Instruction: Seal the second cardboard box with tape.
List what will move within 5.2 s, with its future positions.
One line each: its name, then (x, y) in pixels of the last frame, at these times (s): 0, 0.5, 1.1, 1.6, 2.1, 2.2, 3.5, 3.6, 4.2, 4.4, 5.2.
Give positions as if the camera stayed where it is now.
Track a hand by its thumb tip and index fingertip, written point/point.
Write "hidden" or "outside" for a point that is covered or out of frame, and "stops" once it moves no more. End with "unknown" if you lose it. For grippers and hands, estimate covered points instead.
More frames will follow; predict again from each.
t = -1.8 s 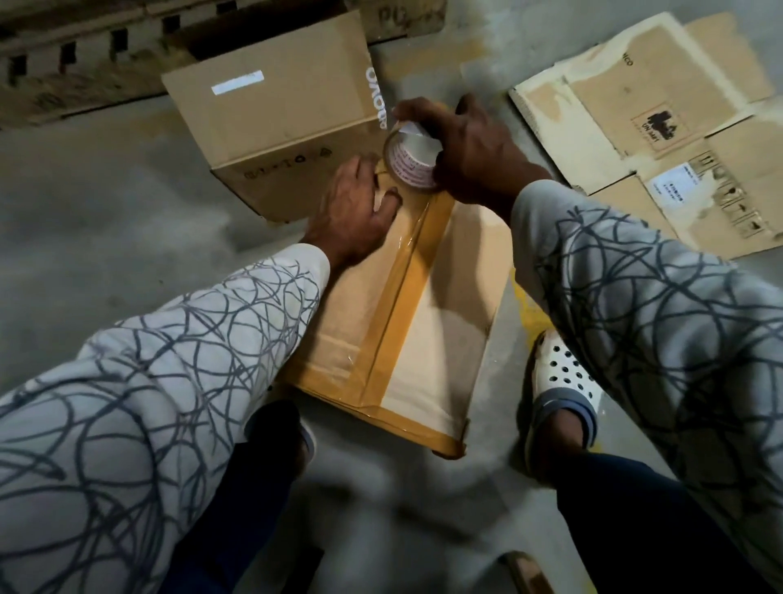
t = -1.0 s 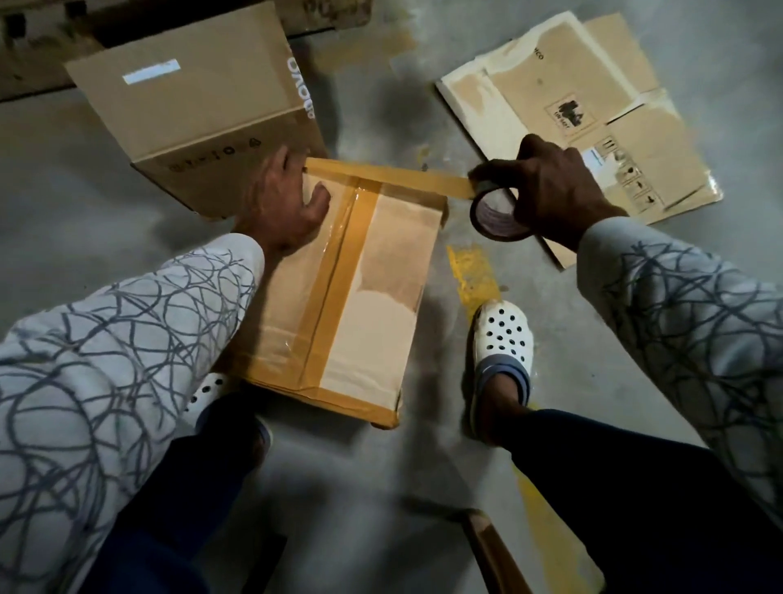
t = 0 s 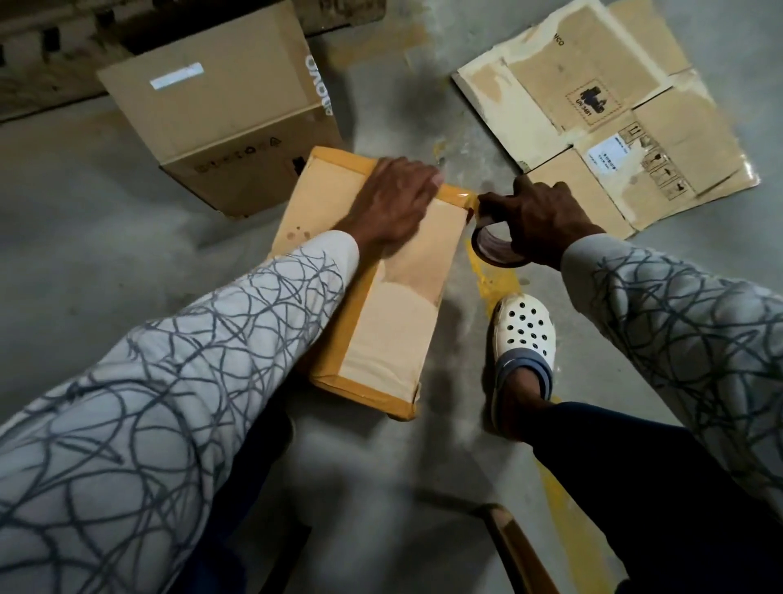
small cardboard box with taped seams: (371, 284) (354, 294) (367, 280) (294, 304) (315, 338) stops
roll of brown packing tape: (500, 239) (494, 242) (515, 253) (424, 387) (428, 413) (434, 422) (447, 454) (454, 460) (435, 483) (430, 501) (390, 504)
small blue utility knife: hidden hidden hidden hidden (463, 384) (484, 384) (435, 412) (437, 416) (443, 433) (469, 442) (466, 417)
left hand: (432, 179)/(434, 184) (336, 149)/(313, 162) (447, 382)/(427, 295) (322, 391)/(303, 352) (444, 427)/(441, 433) (437, 427)/(435, 443) (425, 418)/(425, 415) (426, 424)/(425, 420) (410, 453)/(409, 442) (412, 466)/(411, 461) (367, 467)/(373, 466)
right hand: (499, 217)/(482, 196) (494, 221)/(471, 197) (533, 239)/(489, 187) (426, 389)/(435, 335) (435, 441)/(447, 390) (455, 444)/(462, 396) (465, 417)/(449, 405) (460, 421)/(449, 412) (483, 441)/(462, 430) (493, 454)/(484, 438) (440, 418)/(430, 403)

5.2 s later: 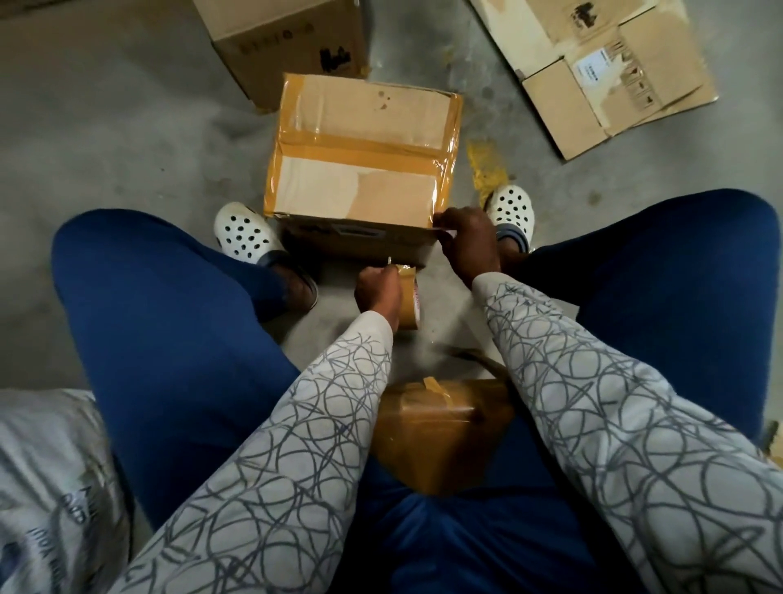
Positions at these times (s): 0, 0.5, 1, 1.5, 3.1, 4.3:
small cardboard box with taped seams: (365, 165) (365, 165) (365, 165) (366, 179) hidden (366, 207)
roll of brown packing tape: (406, 298) (393, 287) (412, 268) (492, 234) hidden hidden
small blue utility knife: (464, 234) (464, 216) (464, 255) hidden hidden hidden
left hand: (392, 269)/(393, 275) (380, 258)/(383, 260) (405, 244)/(401, 235) (348, 203)/(317, 189) unknown
right hand: (444, 239)/(438, 227) (429, 215)/(449, 227) (416, 278)/(419, 267) (481, 225)/(498, 244) unknown

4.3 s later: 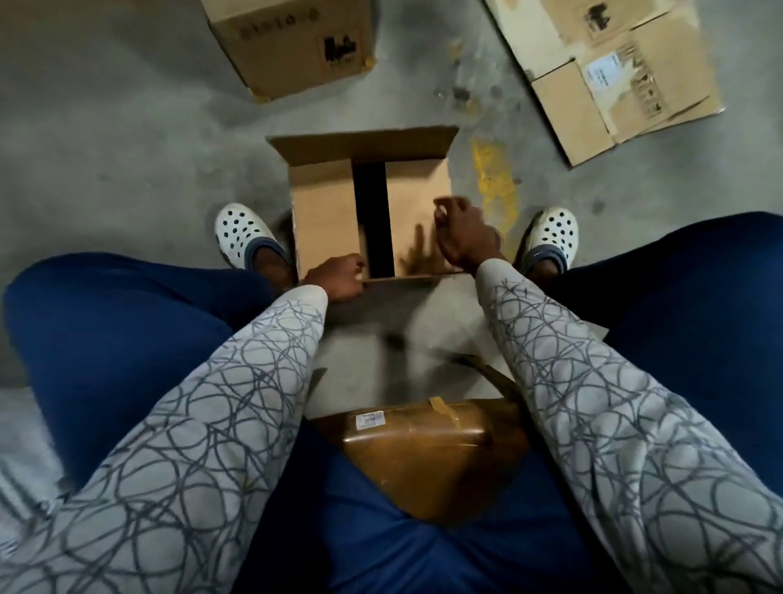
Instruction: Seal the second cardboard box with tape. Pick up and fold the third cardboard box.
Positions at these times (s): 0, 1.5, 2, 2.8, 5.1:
small cardboard box with taped seams: (369, 208) (373, 223) (317, 187) (135, 95) (145, 113)
left hand: (365, 288)/(363, 263) (335, 221)/(329, 217) (256, 181)/(230, 193) (210, 115)/(175, 88) unknown
right hand: (437, 218)/(439, 205) (448, 213)/(452, 206) (375, 179)/(375, 149) (202, 106)/(198, 93) unknown

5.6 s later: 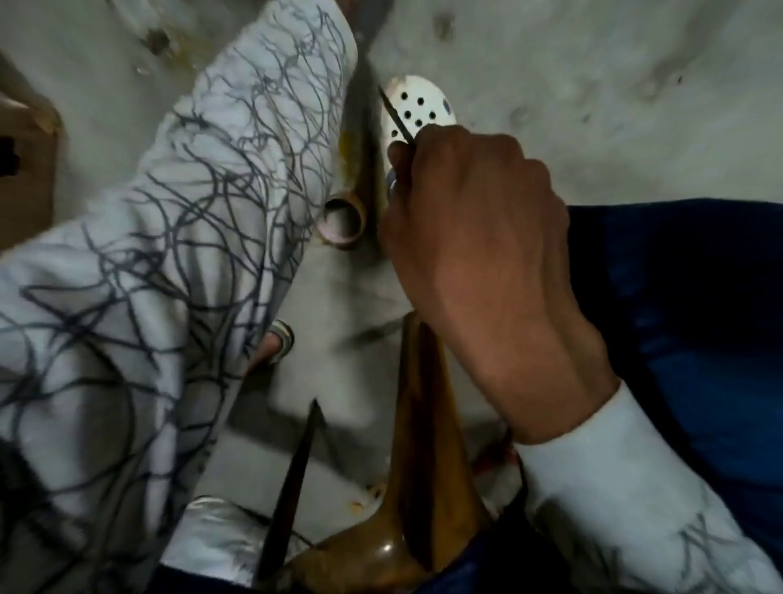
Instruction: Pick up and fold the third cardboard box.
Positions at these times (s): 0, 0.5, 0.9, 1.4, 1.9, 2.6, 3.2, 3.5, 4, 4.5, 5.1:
cardboard box with pale torn patches: hidden outside (162, 37) outside (286, 123) (235, 162) (144, 217) (141, 230) (135, 247) (167, 208) (202, 217)
small blue utility knife: hidden (335, 110) (147, 186) hidden hidden hidden hidden hidden (297, 139) (229, 115) (229, 115)

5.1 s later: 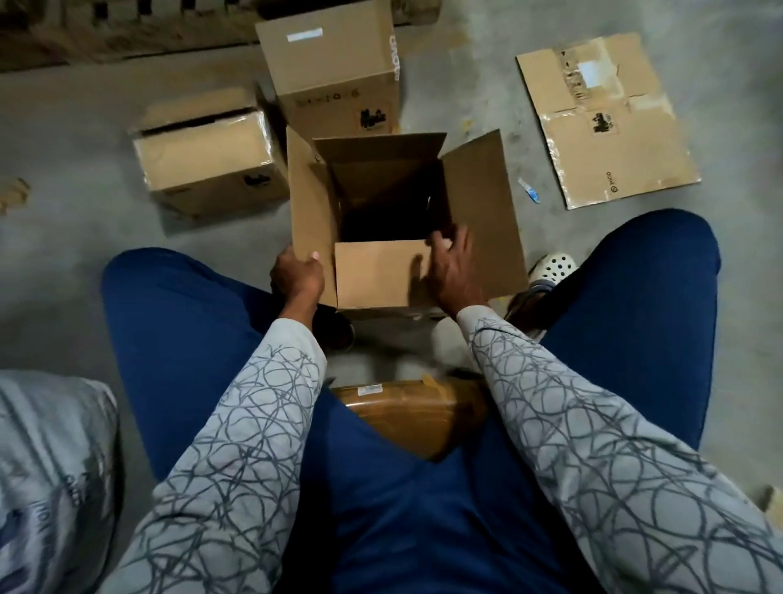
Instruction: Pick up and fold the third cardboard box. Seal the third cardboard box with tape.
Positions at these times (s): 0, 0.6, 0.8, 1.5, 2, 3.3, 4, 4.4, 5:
roll of brown packing tape: (484, 281) (484, 281) (484, 281) (484, 281) (484, 281) (445, 247) (434, 314) (427, 308) (452, 307)
cardboard box with pale torn patches: (394, 220) (394, 224) (399, 223) (417, 227) (388, 229) stops
left hand: (312, 251)/(300, 248) (320, 257)/(307, 250) (322, 256)/(308, 243) (395, 284)/(379, 275) (398, 293)/(394, 246) (403, 246)/(401, 252) (418, 314)/(406, 303) (400, 291)/(398, 295) (338, 288)/(337, 293)
right hand: (428, 261)/(435, 246) (402, 187)/(410, 115) (394, 205)/(408, 166) (485, 233)/(526, 218) (446, 237)/(439, 259) (476, 275)/(466, 246) (467, 327)/(441, 298) (414, 327)/(427, 286) (430, 301)/(440, 284)

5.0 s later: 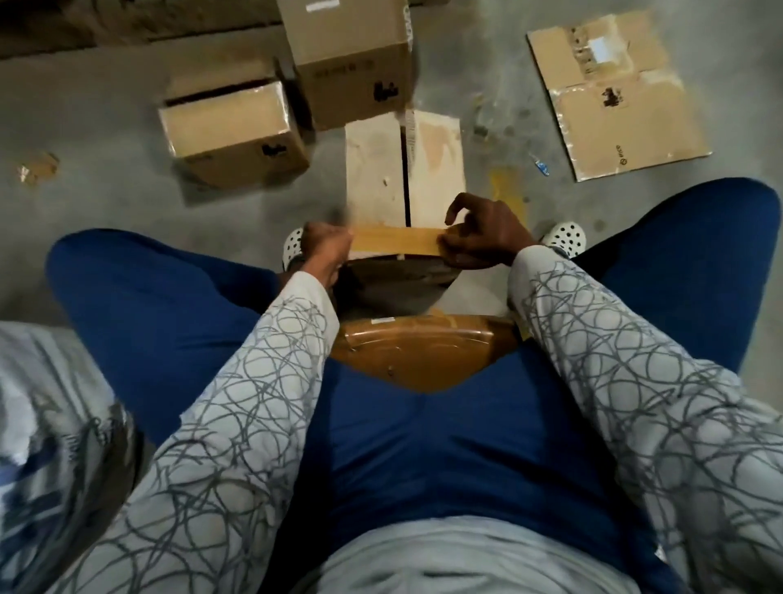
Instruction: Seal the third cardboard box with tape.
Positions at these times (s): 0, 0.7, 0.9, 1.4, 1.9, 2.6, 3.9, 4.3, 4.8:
roll of brown packing tape: (462, 246) (484, 264) (480, 273) (477, 287) (459, 276) (476, 188) (499, 255) (501, 227) (500, 190)
cardboard box with pale torn patches: (404, 190) (404, 190) (404, 190) (404, 190) (407, 188) (374, 176) (404, 162) stops
left hand: (353, 232)/(352, 237) (344, 217)/(345, 225) (332, 203)/(337, 206) (348, 218)/(350, 219) (365, 241)/(368, 239) (408, 243)/(410, 239) (374, 168)/(373, 159) (375, 162)/(373, 159) (368, 147)/(367, 142)
right hand: (442, 240)/(452, 225) (448, 249)/(464, 248) (440, 253)/(456, 254) (439, 255)/(459, 264) (437, 241)/(452, 246) (430, 154)/(453, 130) (460, 223)/(487, 231) (471, 210)/(497, 207) (463, 177)/(477, 153)

